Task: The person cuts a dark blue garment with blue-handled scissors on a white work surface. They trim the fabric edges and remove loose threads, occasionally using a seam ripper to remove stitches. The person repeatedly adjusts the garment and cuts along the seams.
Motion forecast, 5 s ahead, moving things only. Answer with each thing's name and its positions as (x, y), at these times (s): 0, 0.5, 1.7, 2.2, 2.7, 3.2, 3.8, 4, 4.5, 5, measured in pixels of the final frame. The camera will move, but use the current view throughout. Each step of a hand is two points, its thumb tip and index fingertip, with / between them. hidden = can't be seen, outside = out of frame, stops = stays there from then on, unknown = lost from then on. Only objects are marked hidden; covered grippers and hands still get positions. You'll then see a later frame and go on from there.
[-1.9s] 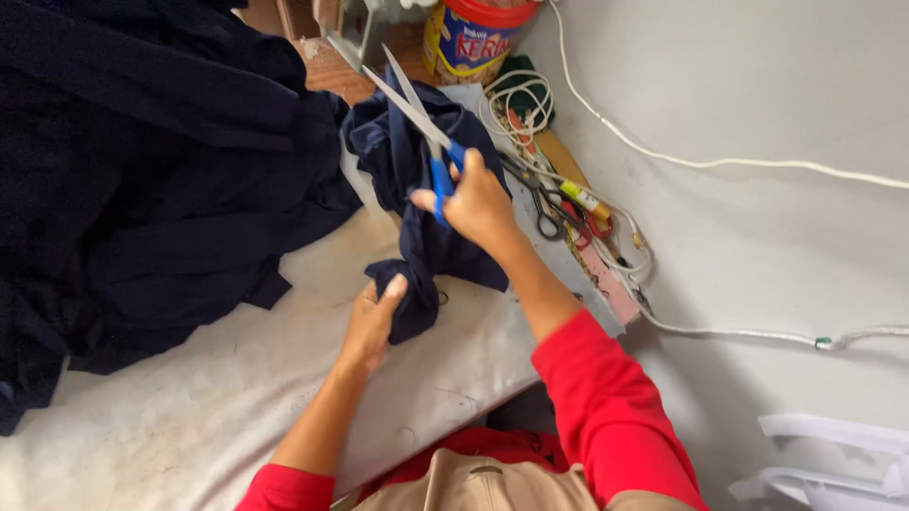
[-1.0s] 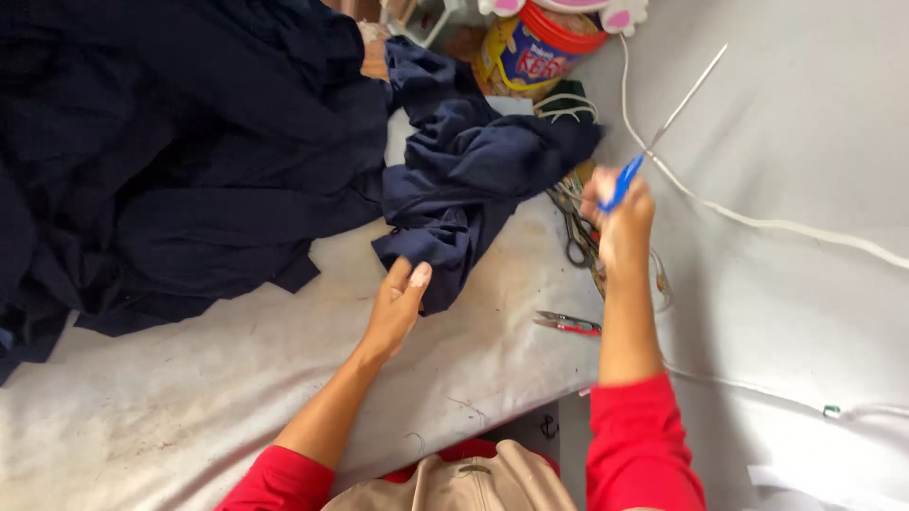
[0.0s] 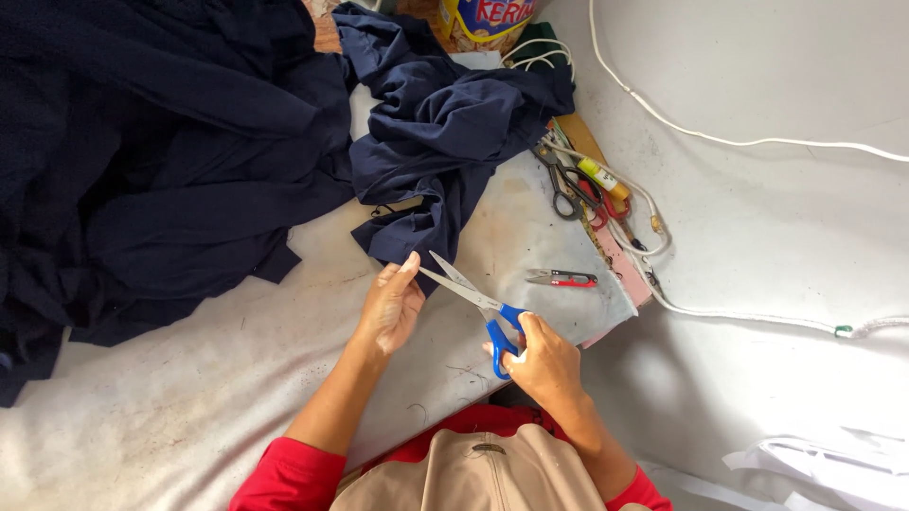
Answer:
blue-handled scissors: (490, 305) (490, 295) (628, 218) (606, 217) (607, 219) (610, 218) (615, 210) (594, 204) (487, 227) (555, 19)
dark blue garment: (438, 135) (439, 133) (392, 145) (395, 135) (388, 178) (459, 132) (484, 140) (489, 133) (404, 175) (393, 195)
left hand: (412, 258)/(408, 273) (411, 265)/(416, 275) (164, 239)/(73, 208) (483, 195)/(485, 178) (359, 198)/(350, 186) (465, 108)/(476, 26) (427, 306)/(421, 294) (364, 248)/(373, 254) (360, 190)/(371, 205) (306, 311)/(310, 322)
right hand: (499, 350)/(513, 327) (508, 336)/(519, 320) (577, 243)/(585, 253) (559, 243)/(579, 252) (561, 243)/(583, 247) (569, 241)/(590, 265) (563, 233)/(578, 240) (538, 219)/(543, 228) (436, 239)/(429, 243) (449, 44)/(449, 25)

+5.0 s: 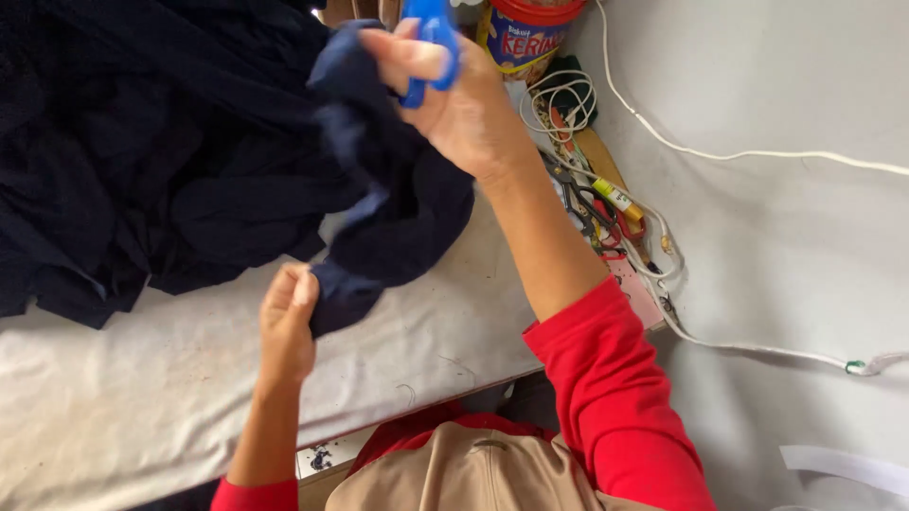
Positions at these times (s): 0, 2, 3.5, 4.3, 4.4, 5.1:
blue-handled scissors: (428, 28) (559, 201) (598, 241) stops
dark blue garment: (391, 192) (243, 275) (320, 295) (443, 188) (425, 190) (460, 183)
left hand: (306, 279)/(309, 288) outside (304, 348)/(315, 336) (409, 108)/(412, 127) (360, 75)/(377, 103) (384, 242)/(378, 234)
right hand: (405, 60)/(409, 47) (555, 233)/(571, 221) (369, 212)/(363, 189) (463, 195)/(456, 132) (468, 181)/(456, 181) (550, 231)/(544, 226)

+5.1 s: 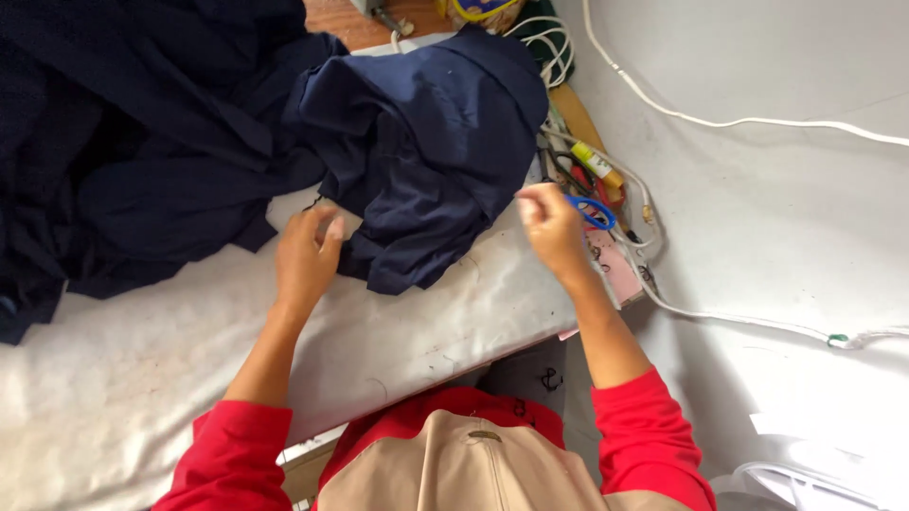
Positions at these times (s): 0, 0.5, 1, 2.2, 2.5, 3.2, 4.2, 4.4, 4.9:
blue-handled scissors: (585, 212) (585, 212) (585, 212) (558, 212) (551, 235) (583, 301) (464, 248) (478, 250) (476, 256)
dark blue garment: (423, 149) (426, 145) (427, 145) (416, 153) (414, 157) (415, 154) (423, 131) (430, 130) (420, 129)
left hand: (341, 220)/(333, 211) (323, 139)/(321, 151) (354, 222)/(339, 238) (339, 216)/(367, 219) (328, 277)/(337, 280) (388, 248)/(381, 263) (393, 214)/(396, 204) (396, 220)/(399, 205) (401, 226)/(401, 200)
right hand: (525, 199)/(518, 195) (534, 206)/(538, 200) (422, 257)/(431, 247) (577, 232)/(584, 218) (567, 264)/(579, 248) (593, 356)/(575, 351) (497, 289)/(503, 271) (513, 288)/(518, 273) (507, 297)/(514, 283)

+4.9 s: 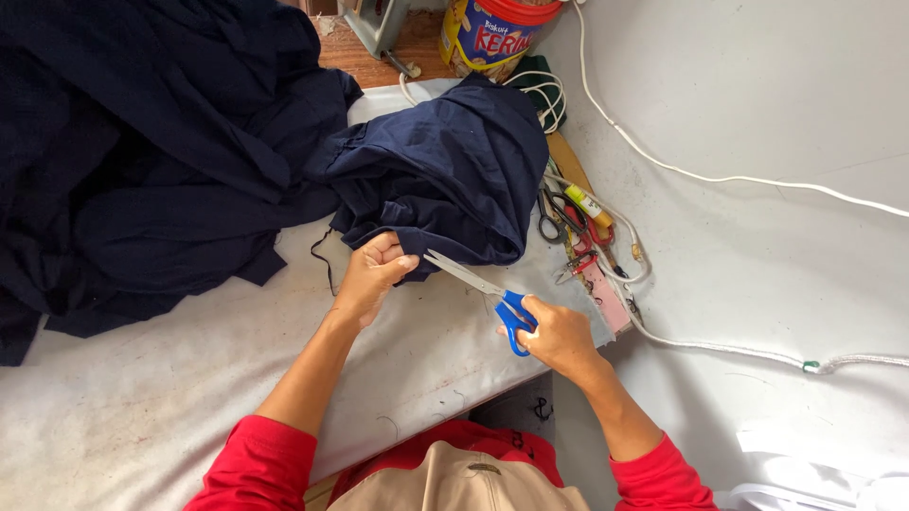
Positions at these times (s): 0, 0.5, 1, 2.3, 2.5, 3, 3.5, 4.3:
left hand: (416, 261)/(416, 235) (425, 263)/(421, 235) (436, 280)/(424, 248) (431, 284)/(416, 255) (430, 283)/(417, 257) (424, 282)/(415, 258) stops
right hand: (517, 331)/(523, 317) (522, 337)/(527, 326) (521, 347)/(529, 333) (503, 342)/(516, 323) (511, 338)/(518, 317) (511, 337)/(519, 318) (498, 336)/(508, 314) (498, 328)/(509, 313)

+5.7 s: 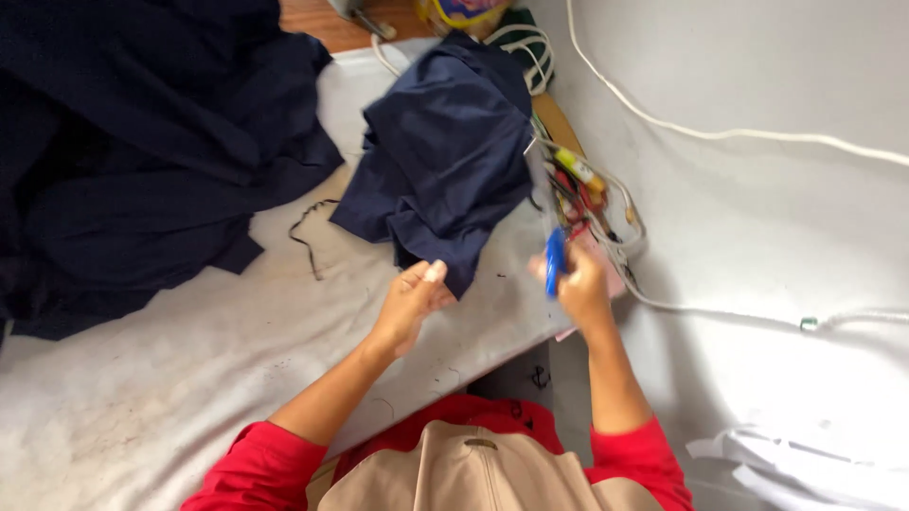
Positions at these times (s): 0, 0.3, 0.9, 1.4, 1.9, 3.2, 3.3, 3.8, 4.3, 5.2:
blue-handled scissors: (551, 231) (505, 298) (491, 284) (493, 287) (499, 288) stops
left hand: (440, 268)/(444, 280) (387, 236)/(404, 237) (396, 239)/(408, 230) (395, 240)/(407, 228) (422, 262)/(415, 236) (435, 273)/(425, 240) (429, 272)/(423, 245) (432, 269)/(427, 242) (431, 277)/(424, 250) (448, 274)/(432, 235)
right hand: (528, 265)/(548, 260) (519, 343)/(532, 313) (508, 327)/(518, 300) (512, 327)/(520, 311) (520, 329)/(528, 316) (520, 330)/(527, 316) (523, 333)/(530, 320) (522, 331)/(527, 319) stops

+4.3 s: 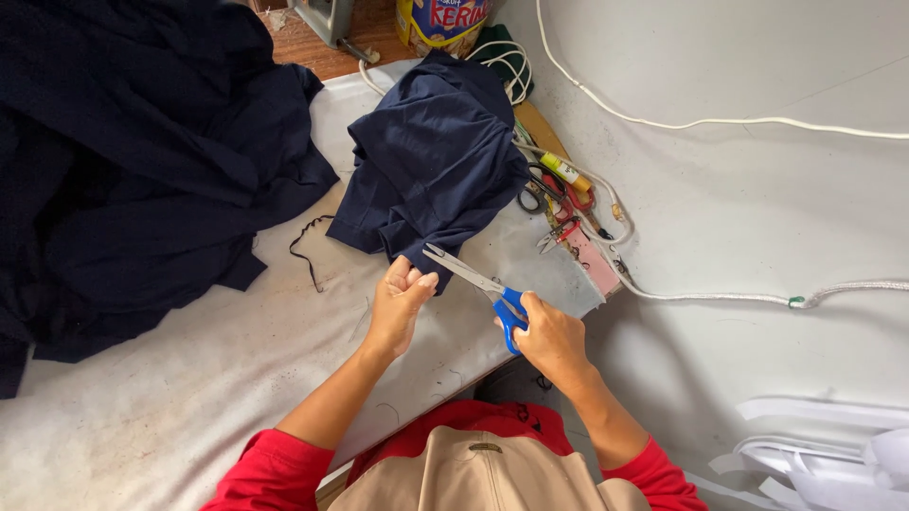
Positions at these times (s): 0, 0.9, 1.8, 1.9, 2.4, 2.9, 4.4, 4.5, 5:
left hand: (429, 281)/(420, 257) (442, 274)/(425, 239) (452, 281)/(434, 242) (453, 283)/(433, 241) (434, 271)/(431, 243) (445, 282)/(434, 245) (450, 284)/(429, 242) (451, 286)/(432, 244) (458, 294)/(440, 252)

